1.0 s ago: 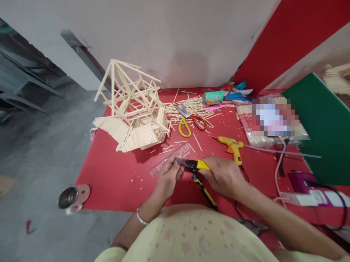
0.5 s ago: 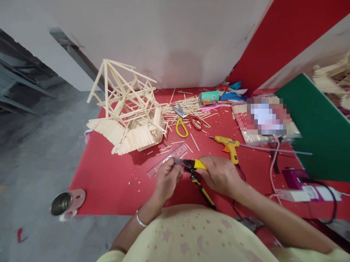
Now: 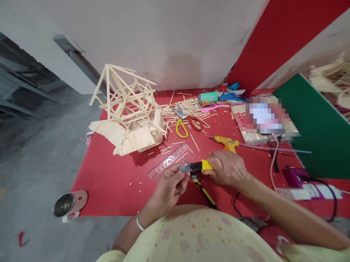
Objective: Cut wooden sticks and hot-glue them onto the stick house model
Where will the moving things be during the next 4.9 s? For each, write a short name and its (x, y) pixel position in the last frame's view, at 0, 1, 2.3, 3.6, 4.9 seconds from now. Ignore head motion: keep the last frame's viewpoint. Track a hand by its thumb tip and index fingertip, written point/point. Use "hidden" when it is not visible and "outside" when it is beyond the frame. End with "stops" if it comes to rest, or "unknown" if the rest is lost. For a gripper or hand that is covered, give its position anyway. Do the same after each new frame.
yellow utility knife: (203, 166) (198, 166) (190, 144) stops
black and yellow snips: (199, 184) (199, 184) (196, 176) stops
short wooden stick: hidden (178, 164) (175, 154) (176, 158) (177, 158)
left hand: (185, 171)/(187, 177) (180, 163)/(183, 170) (177, 159)/(177, 158) (180, 166)/(182, 167) (180, 166)/(186, 168)
right hand: (201, 172)/(207, 163) (200, 171)/(202, 169) (205, 194)/(207, 171) (202, 184)/(201, 163) (203, 188)/(197, 166)

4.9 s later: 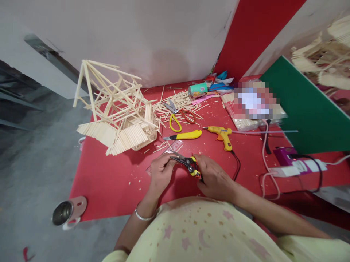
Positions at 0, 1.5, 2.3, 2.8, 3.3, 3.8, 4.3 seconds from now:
short wooden stick: (172, 151) (170, 149) (160, 148) (146, 134) stops
left hand: (176, 158)/(181, 159) (174, 155)/(176, 161) (155, 141)/(156, 141) (145, 137)/(148, 135) (145, 130)/(144, 130) stops
right hand: (200, 177)/(192, 156) (201, 174)/(194, 163) (164, 156)/(166, 163) (149, 140)/(152, 148) stops

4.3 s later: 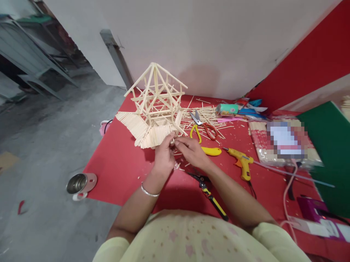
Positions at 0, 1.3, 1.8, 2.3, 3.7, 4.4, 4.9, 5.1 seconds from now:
yellow hot glue gun: (243, 159) (243, 159) (246, 152) (251, 138) (195, 121) (194, 118) (250, 145) (246, 171)
short wooden stick: (174, 138) (174, 139) (185, 153) (176, 147) (175, 144) stops
left hand: (175, 134)/(172, 134) (174, 135)/(172, 136) (186, 156)/(187, 159) (176, 155)/(177, 156) (174, 150)/(175, 153) (174, 150)/(175, 153) (175, 148)/(174, 150) (178, 149)/(176, 150)
right hand: (176, 143)/(174, 150) (199, 154)/(191, 149) unknown

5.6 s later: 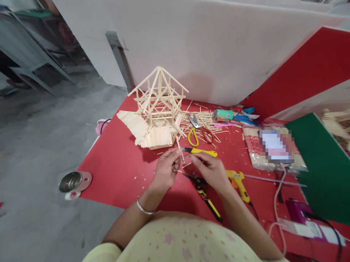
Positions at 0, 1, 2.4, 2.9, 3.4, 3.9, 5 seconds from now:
short wooden stick: (179, 145) (177, 140) (174, 134) stops
left hand: (181, 151)/(180, 151) (174, 144)/(175, 152) (176, 136)/(172, 135) (175, 135)/(172, 135) (174, 135)/(172, 135) (172, 135)/(170, 134) (172, 135)/(169, 133)
right hand: (195, 158)/(190, 158) (179, 147)/(176, 151) (175, 143)/(172, 146) (175, 144)/(173, 143) (178, 143)/(174, 141) (179, 145)/(173, 132) (178, 144)/(174, 130)

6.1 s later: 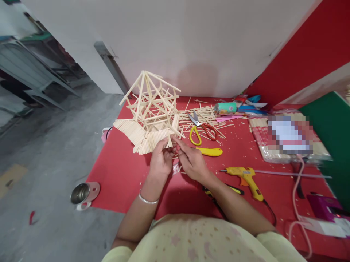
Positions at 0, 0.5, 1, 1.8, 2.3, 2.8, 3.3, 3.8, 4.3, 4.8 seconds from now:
left hand: (169, 139)/(169, 138) (169, 138)/(169, 139) (169, 139)/(170, 138) (169, 138)/(170, 138) (170, 139)/(170, 139) (169, 139)/(170, 138) (170, 139)/(170, 139) (169, 139)/(170, 139) (174, 149)/(175, 147) unknown
right hand: (181, 152)/(174, 137) (181, 153)/(173, 137) (181, 153)/(174, 137) (181, 153)/(174, 138) (181, 153)/(174, 137) (181, 153)/(174, 138) (181, 153)/(174, 138) (181, 153)/(173, 138) (184, 154)/(176, 144) (186, 163)/(182, 174)

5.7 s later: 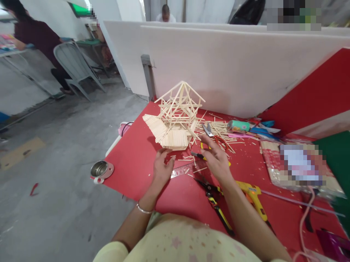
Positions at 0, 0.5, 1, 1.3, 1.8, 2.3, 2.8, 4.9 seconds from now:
left hand: (175, 158)/(174, 152) (166, 155)/(161, 146) (159, 148)/(158, 142) (156, 152)/(155, 145) unknown
right hand: (202, 150)/(201, 135) (194, 156)/(189, 141) (184, 163)/(177, 147) (194, 174)/(186, 167) (205, 189)/(198, 181) (202, 172)/(197, 184) (193, 171)/(188, 177) (199, 171)/(197, 173)

